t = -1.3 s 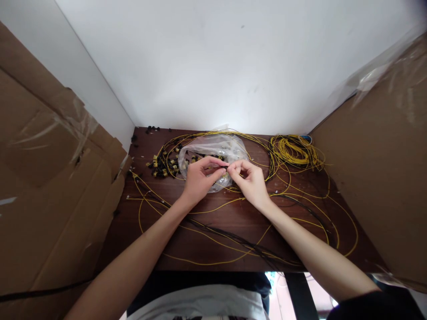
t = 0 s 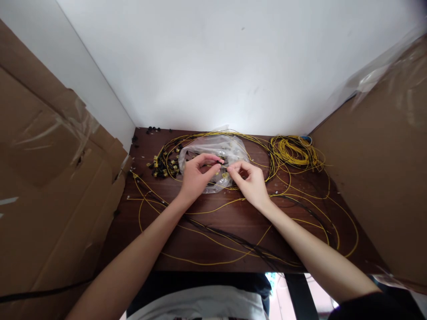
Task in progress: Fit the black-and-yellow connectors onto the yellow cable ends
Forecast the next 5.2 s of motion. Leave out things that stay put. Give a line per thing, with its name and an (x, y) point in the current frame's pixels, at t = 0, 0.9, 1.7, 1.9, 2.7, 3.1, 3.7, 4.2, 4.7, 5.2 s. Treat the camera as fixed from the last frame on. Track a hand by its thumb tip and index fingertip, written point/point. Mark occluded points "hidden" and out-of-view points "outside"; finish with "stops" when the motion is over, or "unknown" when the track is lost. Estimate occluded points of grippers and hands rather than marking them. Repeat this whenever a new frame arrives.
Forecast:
left hand: (222, 167)/(221, 161) (227, 171)/(229, 171) (228, 170)/(229, 171) (228, 171)/(229, 170) (228, 173)/(232, 170) (226, 170)/(229, 170) stops
right hand: (229, 169)/(228, 172) (229, 168)/(229, 170) (231, 167)/(233, 166) (236, 162)/(242, 164) (239, 159)/(239, 159) (230, 166)/(229, 165) (239, 160)/(237, 160) (231, 167)/(228, 168) (235, 163)/(232, 161) (235, 163)/(233, 164)

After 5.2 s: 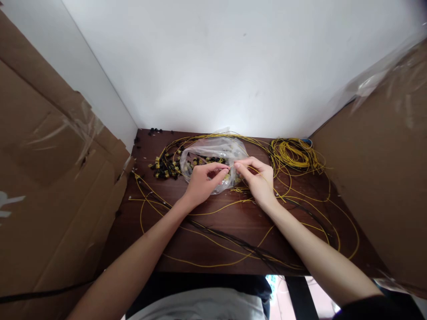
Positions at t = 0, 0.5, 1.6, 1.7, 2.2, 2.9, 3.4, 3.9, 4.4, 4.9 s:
thin yellow cable: (233, 165) (246, 169) (252, 176) (253, 176) (256, 169) (245, 176) (226, 190) (231, 190) (224, 190) (224, 191)
right hand: (236, 164)/(234, 165) (232, 168)/(231, 167) (230, 169)/(231, 167) (230, 169)/(230, 168) (241, 161)/(242, 163) (230, 173)/(223, 175) (227, 176)/(226, 172) (228, 172)/(229, 170) (231, 171)/(230, 165) (234, 166)/(234, 166)

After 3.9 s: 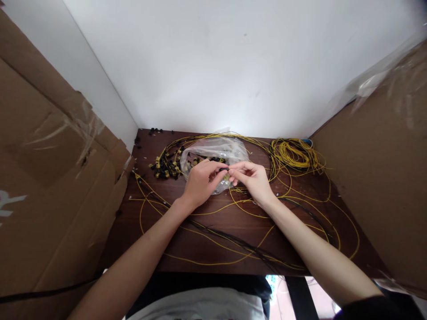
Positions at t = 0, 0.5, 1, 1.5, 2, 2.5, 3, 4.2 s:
thin yellow cable: (231, 190) (224, 190) (224, 191) (224, 193) (223, 193) (227, 194) (224, 196) (224, 196)
right hand: (229, 172)/(229, 170) (231, 171)/(230, 165) (234, 166)/(235, 166) (229, 170)/(230, 170) (230, 170)/(230, 167) (235, 165)/(236, 168) (227, 175)/(228, 179) (231, 167)/(232, 172)

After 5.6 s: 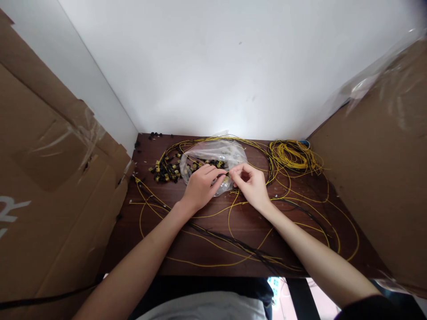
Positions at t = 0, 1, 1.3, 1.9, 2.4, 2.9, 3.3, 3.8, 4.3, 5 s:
thin yellow cable: (233, 203) (238, 203) (238, 204) (239, 204) (239, 206) (243, 206) (241, 208) (242, 209) stops

